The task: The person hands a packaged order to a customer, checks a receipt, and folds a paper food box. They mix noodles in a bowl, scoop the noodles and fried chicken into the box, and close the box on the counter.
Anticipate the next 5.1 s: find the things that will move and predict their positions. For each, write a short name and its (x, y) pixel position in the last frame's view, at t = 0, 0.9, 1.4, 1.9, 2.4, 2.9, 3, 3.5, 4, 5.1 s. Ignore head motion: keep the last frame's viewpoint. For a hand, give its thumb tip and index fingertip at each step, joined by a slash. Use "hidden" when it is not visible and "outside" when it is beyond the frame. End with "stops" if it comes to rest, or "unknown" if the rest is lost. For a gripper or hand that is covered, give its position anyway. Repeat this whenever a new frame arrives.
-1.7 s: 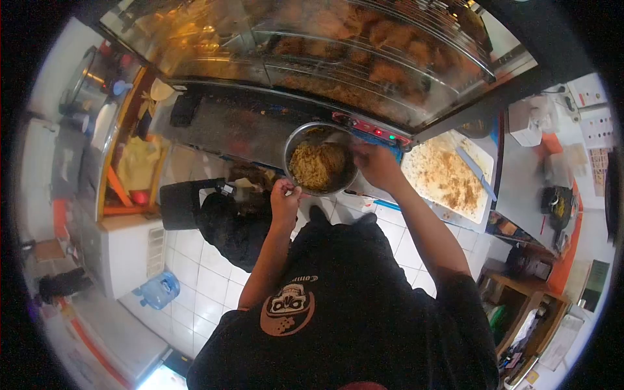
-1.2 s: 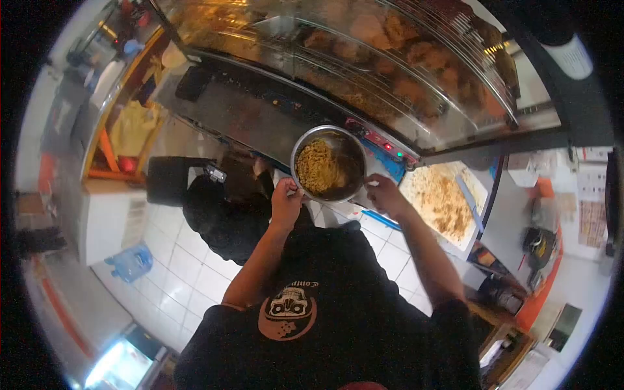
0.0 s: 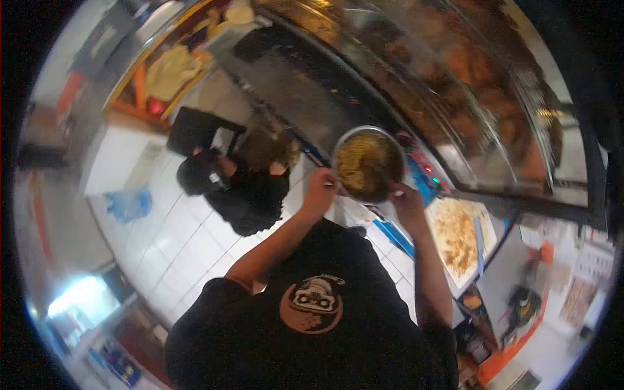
metal mixing utensil: (382, 178) (397, 174) (376, 183) (383, 181) (403, 179) (376, 182) (387, 164) (364, 189) (374, 160) (387, 157)
right hand: (390, 198)/(391, 186) (400, 182)/(401, 173) (386, 195)/(385, 186) (395, 192)/(393, 177) (404, 178)/(405, 172) (382, 196)/(381, 186) (395, 185)/(394, 174) (380, 203)/(377, 191) (380, 174)/(377, 166) (392, 180)/(390, 173)

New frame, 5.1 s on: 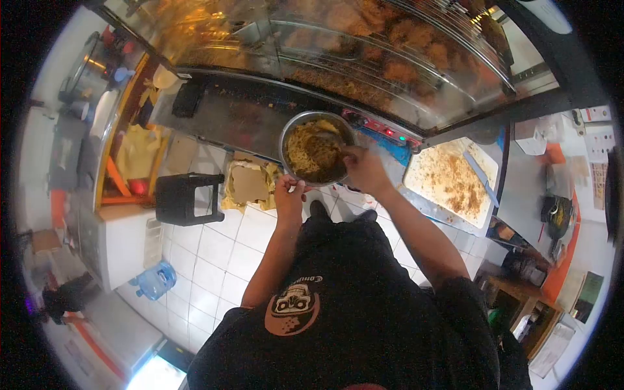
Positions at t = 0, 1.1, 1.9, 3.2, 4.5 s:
steel saucepan of noodles: (318, 148) (316, 148) (321, 152) (330, 156) (327, 157)
metal mixing utensil: (333, 142) (321, 148) (347, 142) (366, 163) (354, 157)
right hand: (348, 162)/(345, 155) (339, 163)/(337, 161) (356, 152)/(347, 145) (369, 165)/(364, 154) (361, 163)/(358, 161)

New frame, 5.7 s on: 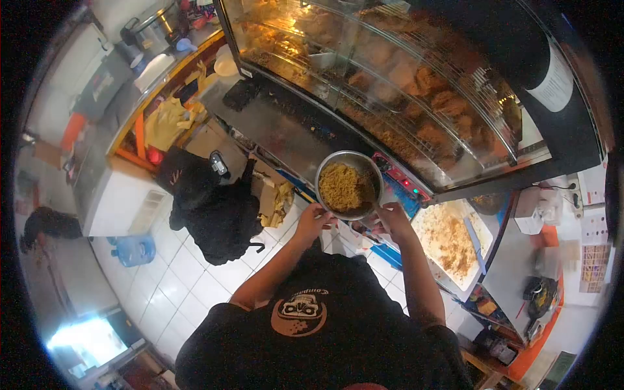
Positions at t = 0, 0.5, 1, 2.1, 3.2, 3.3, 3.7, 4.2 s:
left hand: (330, 214)/(328, 210) (309, 193)/(306, 192) unknown
right hand: (378, 204)/(382, 208) (380, 201)/(372, 199) (438, 241)/(435, 234) (441, 291)/(437, 282) (436, 288)/(432, 282) (436, 288)/(432, 281) (436, 288)/(430, 282) (437, 283)/(432, 276)

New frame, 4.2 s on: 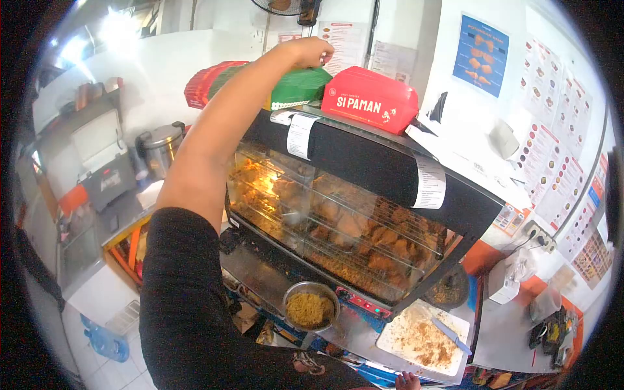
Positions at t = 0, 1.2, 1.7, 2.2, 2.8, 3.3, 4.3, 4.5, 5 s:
green, yellow and orange paper food box: hidden (328, 39) hidden hidden (291, 52) (296, 39) (250, 18) (228, 27) (118, 168)
thin paper liner sheet: hidden hidden hidden hidden hidden hidden (318, 19) outside (185, 122)
left hand: (316, 65)/(325, 62) (329, 64)/(331, 64) (306, 68)/(306, 63) (301, 66)/(308, 60) (309, 62)/(314, 59) (310, 58)/(317, 54) (255, 20)/(252, 13) (207, 32)/(211, 25) (100, 192)/(109, 173)
right hand: (416, 374)/(411, 371) (408, 380)/(405, 378) (448, 305)/(445, 295) (349, 118)/(358, 59) (332, 77)/(348, 67) (346, 71)/(353, 66) (307, 32)/(318, 28) (245, 24)/(260, 19) (174, 138)/(181, 114)

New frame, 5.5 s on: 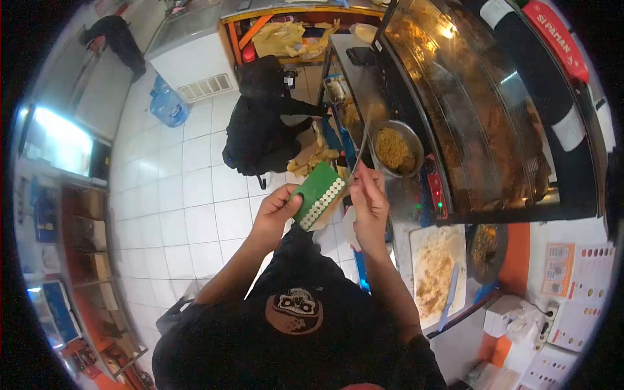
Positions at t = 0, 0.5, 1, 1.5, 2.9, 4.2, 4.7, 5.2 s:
green, yellow and orange paper food box: (319, 196) (321, 257) (299, 237) (293, 235) (200, 156) (210, 157) (189, 157) (195, 132)
thin paper liner sheet: (362, 148) (365, 206) (353, 229) (329, 234) (197, 189) hidden hidden hidden
left hand: (299, 196)/(307, 195) (303, 259)/(314, 260) (255, 237)/(256, 234) (245, 241)/(245, 236) (199, 162)/(210, 159) (181, 168)/(188, 170) (181, 177)/(188, 177) (161, 153)/(174, 147)
right hand: (352, 189)/(360, 165) (365, 228)/(364, 219) (330, 227)/(364, 219) (316, 232)/(346, 215) (209, 186)/(210, 175) (199, 152)/(203, 137) (183, 169)/(185, 166) (208, 159)/(219, 151)

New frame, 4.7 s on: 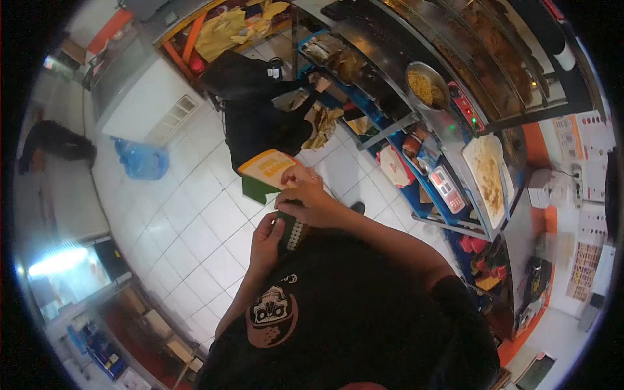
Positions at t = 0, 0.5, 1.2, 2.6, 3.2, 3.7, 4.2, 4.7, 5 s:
steel saucepan of noodles: (427, 86) (427, 86) (427, 86) (427, 86) (427, 86) (427, 86) (422, 70) (409, 69) (409, 67)
metal mixing utensil: (450, 112) (450, 112) (450, 112) (450, 112) (450, 112) (450, 112) (429, 86) (440, 66) (430, 79)
green, yellow and orange paper food box: (277, 193) (269, 160) (301, 181) (412, 169) (467, 159) (460, 123) (469, 112) stops
left hand: (283, 220)/(288, 215) (240, 212)/(247, 195) (286, 175)/(293, 166) (438, 134)/(453, 131) (454, 148)/(450, 145) (418, 93)/(413, 89) (409, 68)/(408, 67) (391, 62)/(390, 62) (391, 57)/(389, 58)
right hand: (284, 210)/(282, 206) (325, 180)/(314, 166) (314, 225)/(312, 204) (464, 168)/(473, 154) (475, 183)/(479, 182) (476, 148)/(479, 149) (422, 86)/(433, 87) (438, 75)/(439, 71) (440, 90)/(435, 79)

